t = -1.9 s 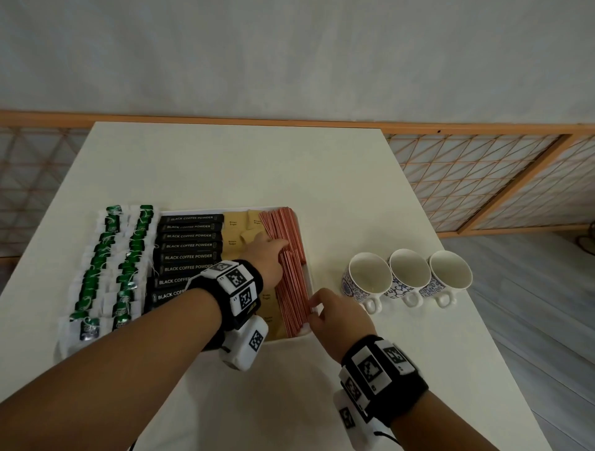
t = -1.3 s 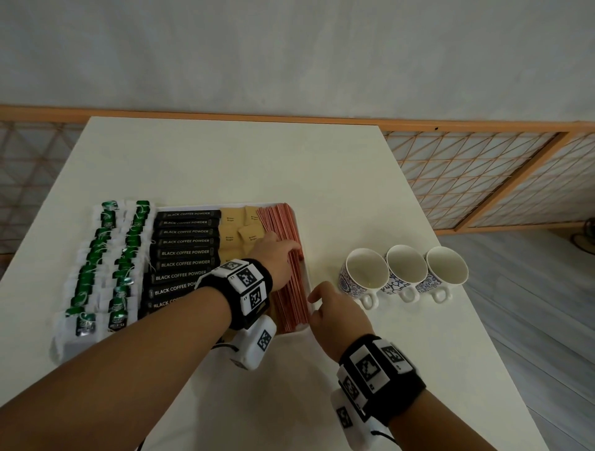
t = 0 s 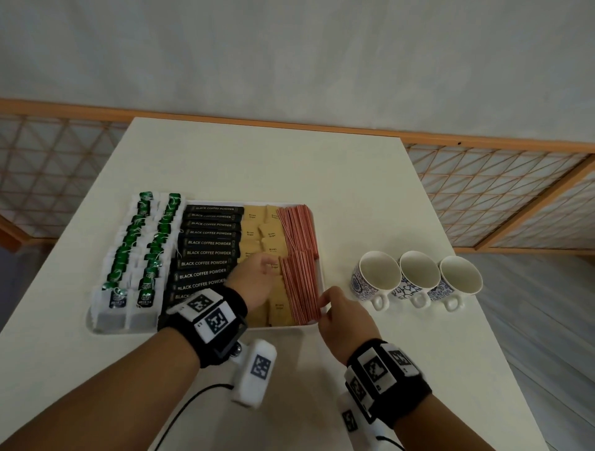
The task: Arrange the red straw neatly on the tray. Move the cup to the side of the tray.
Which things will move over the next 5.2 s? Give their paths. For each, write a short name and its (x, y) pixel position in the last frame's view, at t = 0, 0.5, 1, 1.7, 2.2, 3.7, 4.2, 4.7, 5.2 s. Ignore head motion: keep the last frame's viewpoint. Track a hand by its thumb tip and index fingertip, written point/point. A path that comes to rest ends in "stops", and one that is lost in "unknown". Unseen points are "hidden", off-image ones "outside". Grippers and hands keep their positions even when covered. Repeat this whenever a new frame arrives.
white tray of sachets: (209, 260) (209, 260) (209, 260) (209, 260) (209, 260) (209, 260) (210, 268) (208, 253) (210, 178)
left hand: (271, 275)/(279, 259) (267, 275)/(259, 285) (264, 264)/(259, 277) (166, 309)/(179, 291) (216, 319)/(211, 272) (70, 308)/(74, 297) (85, 320)/(98, 308) (86, 307)/(101, 294) (110, 213)/(121, 206)
right hand: (322, 312)/(321, 303) (322, 312)/(320, 304) (321, 312)/(320, 307) (293, 325)/(285, 320) (219, 302)/(218, 267) (335, 301)/(334, 288) (324, 306)/(315, 302) (324, 290)/(311, 291) (305, 214)/(302, 214)

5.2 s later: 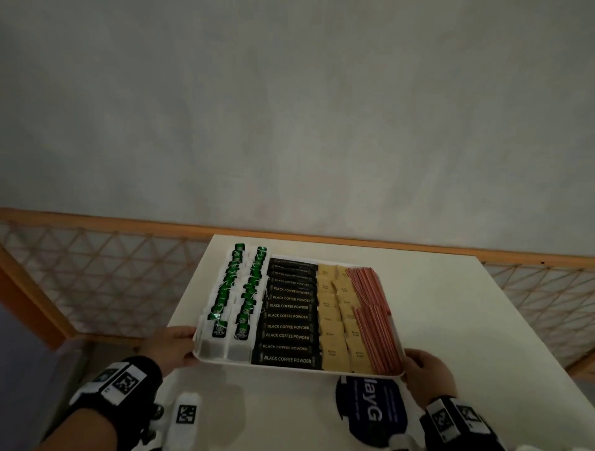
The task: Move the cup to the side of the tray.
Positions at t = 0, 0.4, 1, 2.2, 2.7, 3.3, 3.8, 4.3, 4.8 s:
white tray of sachets: (299, 312) (302, 280) stops
blue patterned cup: hidden hidden hidden outside outside (495, 444) (383, 321) (361, 279) (377, 268)
blue patterned cup: outside outside outside outside outside outside (423, 294) (386, 250) (382, 243)
left hand: (195, 350)/(205, 339) (217, 309)/(223, 301) (219, 302)/(222, 300) outside outside outside (404, 342)/(415, 343) (377, 293)/(387, 293) (392, 280)/(403, 279)
right hand: (402, 357)/(395, 354) (391, 313)/(384, 310) (386, 308)/(381, 305) outside outside outside (437, 304)/(437, 313) (397, 259)/(395, 261) (393, 250)/(393, 254)

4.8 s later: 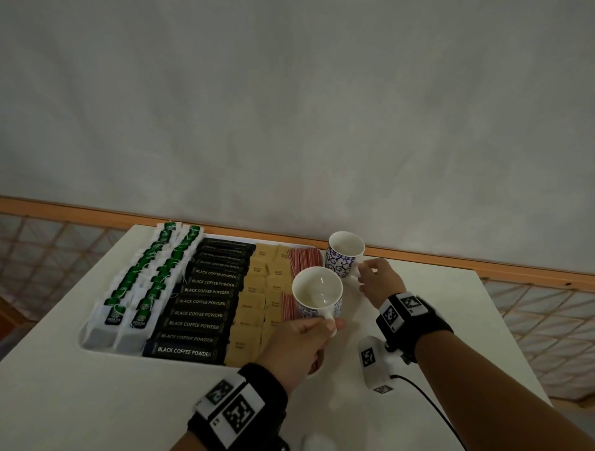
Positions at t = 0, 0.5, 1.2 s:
blue patterned cup: (317, 295) (357, 297) (349, 294)
left hand: (333, 318)/(348, 319) (370, 320)/(372, 328) (339, 315)/(347, 294)
right hand: (358, 264)/(358, 268) (338, 311)/(358, 280) (337, 309)/(361, 267)

